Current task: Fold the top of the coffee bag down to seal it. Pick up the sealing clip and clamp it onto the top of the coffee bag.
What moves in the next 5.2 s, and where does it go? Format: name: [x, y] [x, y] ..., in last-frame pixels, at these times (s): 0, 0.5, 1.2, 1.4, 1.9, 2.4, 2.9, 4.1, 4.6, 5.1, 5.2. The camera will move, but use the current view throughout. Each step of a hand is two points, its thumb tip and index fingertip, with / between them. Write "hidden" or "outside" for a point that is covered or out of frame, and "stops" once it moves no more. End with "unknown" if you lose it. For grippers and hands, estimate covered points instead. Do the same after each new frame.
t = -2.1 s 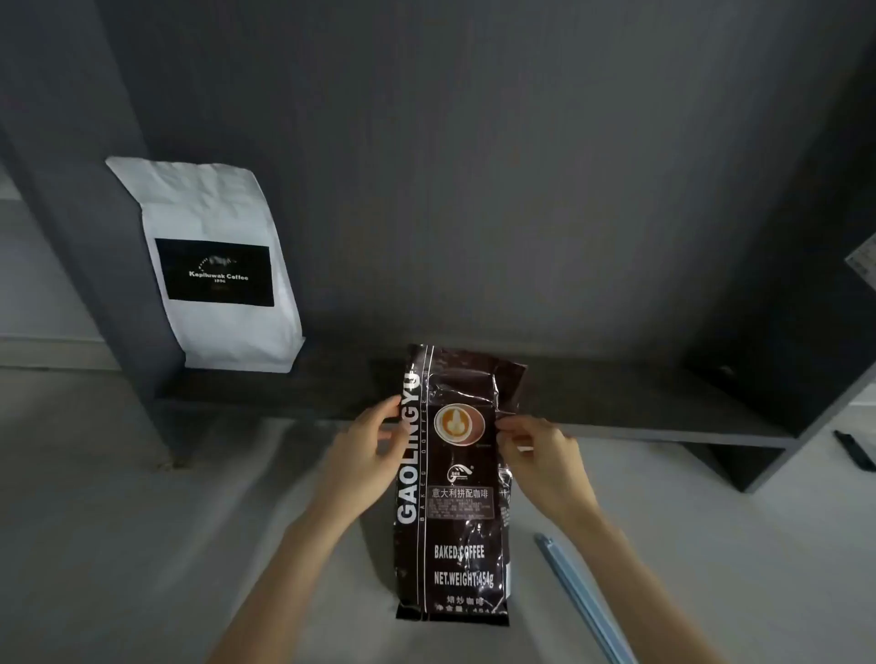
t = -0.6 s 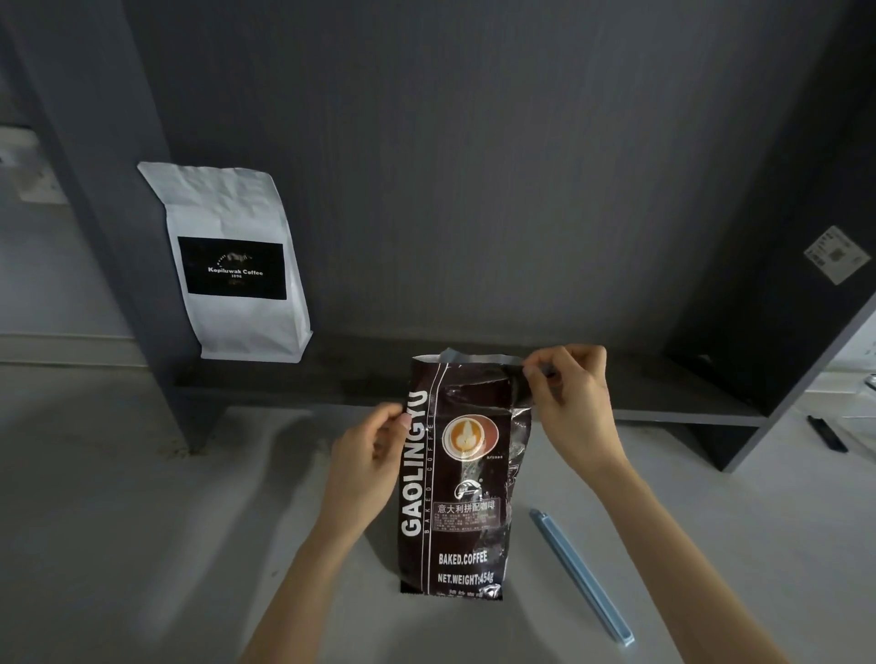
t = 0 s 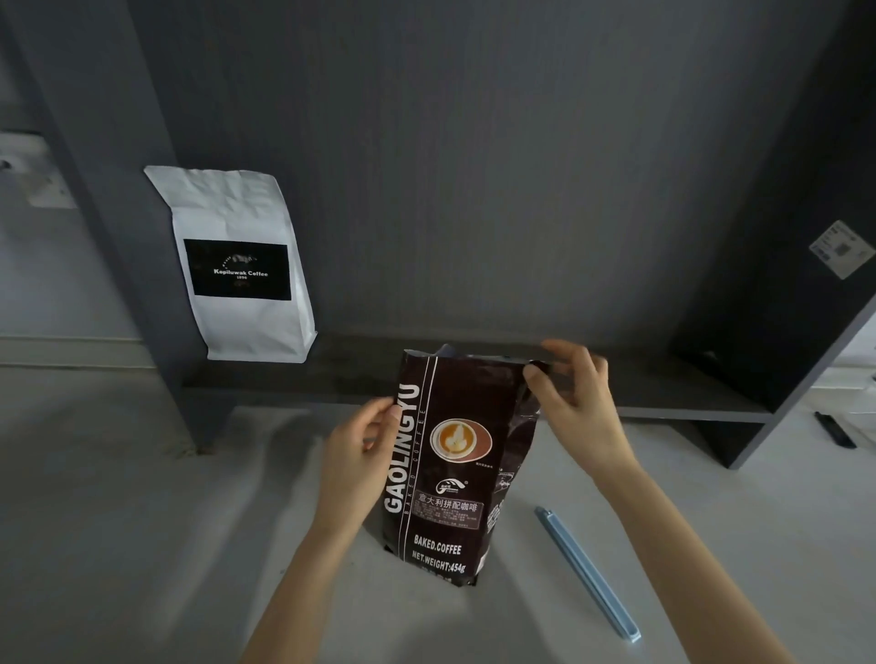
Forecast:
brown coffee bag: [456, 468] [456, 472] [450, 485] [450, 499] [446, 506] stops
light blue sealing clip: [587, 572] [587, 572] [587, 572] [587, 572] [587, 572] [587, 572] [587, 572] [587, 572] [568, 546] [545, 476] [544, 468]
left hand: [394, 404]/[399, 393] [409, 415]/[410, 401] [402, 420]/[402, 408] [394, 437]/[408, 424] [400, 429]/[409, 431] [411, 470]/[411, 425] [416, 472]/[416, 441] [416, 463]/[417, 454] [416, 465]/[414, 452] [420, 465]/[419, 449] [420, 464]/[415, 435]
right hand: [523, 375]/[537, 350] [501, 427]/[495, 418] [500, 431]/[494, 418] [515, 450]/[503, 437] [522, 446]/[499, 447] [490, 474]/[497, 427] [487, 475]/[489, 459] [553, 509]/[558, 479] [582, 564]/[561, 536] [548, 488]/[539, 457] [547, 475]/[538, 443]

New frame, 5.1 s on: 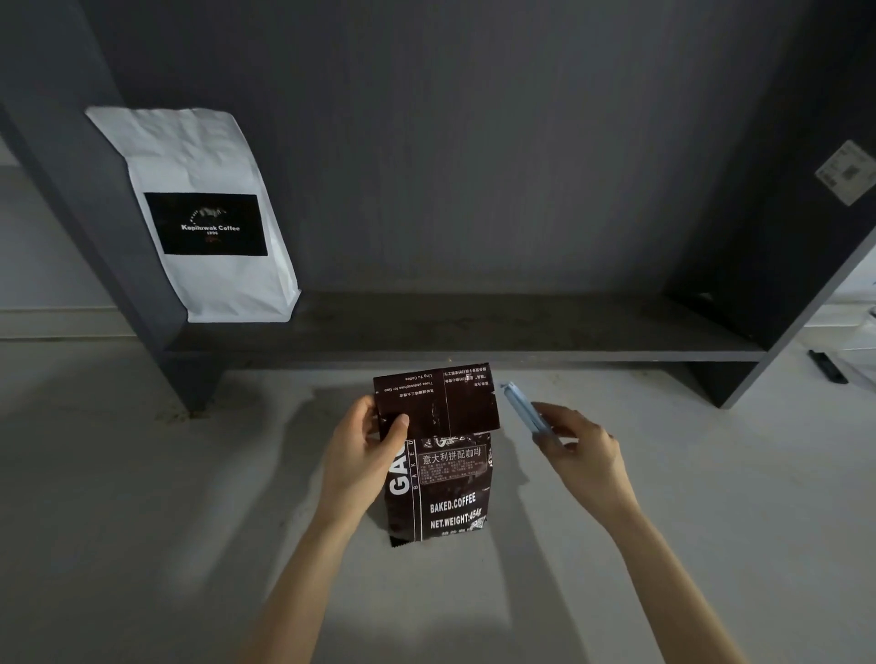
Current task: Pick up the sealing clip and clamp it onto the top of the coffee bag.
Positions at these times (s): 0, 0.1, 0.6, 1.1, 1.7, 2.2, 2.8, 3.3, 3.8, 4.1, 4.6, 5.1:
light blue sealing clip: [535, 420] [533, 412] [537, 373] [467, 400] [464, 412] [463, 418] [483, 413] [495, 370] [431, 371] [418, 385] [431, 390] [420, 392]
left hand: [409, 415]/[405, 399] [408, 415]/[402, 386] [410, 416]/[412, 362] [414, 388]/[419, 354] [411, 377]/[420, 376] [412, 371]/[420, 378] [409, 378]/[417, 373] [402, 419]/[388, 366] [397, 428]/[382, 370] stops
right hand: [539, 433]/[530, 403] [537, 420]/[528, 389] [530, 362]/[532, 320] [482, 410]/[450, 377] [456, 426]/[450, 385] [462, 424]/[449, 394] [518, 426]/[514, 426] [533, 375]/[528, 375] [477, 368]/[469, 354] [465, 376]/[459, 364] [478, 380]/[479, 364] [464, 382]/[467, 370]

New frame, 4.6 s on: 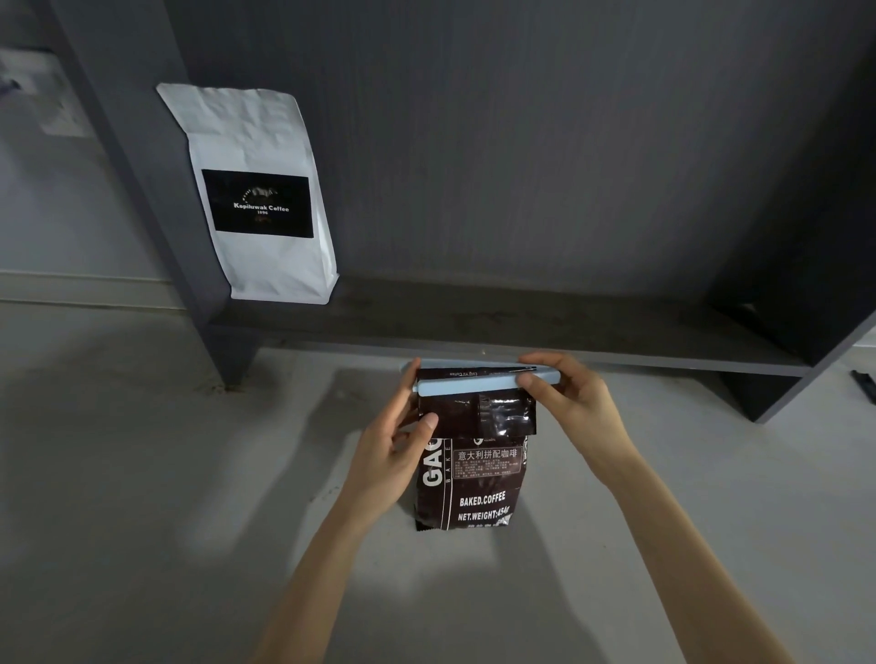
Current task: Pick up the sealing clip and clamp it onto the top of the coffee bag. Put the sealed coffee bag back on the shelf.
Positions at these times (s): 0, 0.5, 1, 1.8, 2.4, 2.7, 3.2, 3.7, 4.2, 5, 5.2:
brown coffee bag: [472, 448] [471, 447] [472, 447] [475, 449] [473, 449] [475, 450] [475, 449] [472, 447] [470, 443] [446, 318] [422, 263]
light blue sealing clip: [483, 378] [471, 379] [472, 383] [474, 383] [472, 383] [473, 383] [475, 382] [472, 374] [468, 368] [444, 232] [419, 179]
left hand: [435, 412]/[422, 356] [434, 415]/[421, 357] [433, 415]/[388, 350] [422, 382]/[426, 368] [422, 379]/[424, 361] [423, 380]/[426, 364] [425, 378]/[424, 350] [435, 437]/[422, 382] [445, 487]/[437, 431] [411, 347]/[394, 295] [387, 297]/[366, 250]
right hand: [520, 374]/[522, 358] [505, 374]/[509, 363] [505, 374]/[508, 364] [512, 376]/[514, 370] [509, 379]/[512, 370] [511, 381]/[514, 371] [512, 377]/[519, 364] [518, 416]/[521, 385] [509, 457]/[506, 438] [491, 324]/[487, 316] [466, 270]/[464, 263]

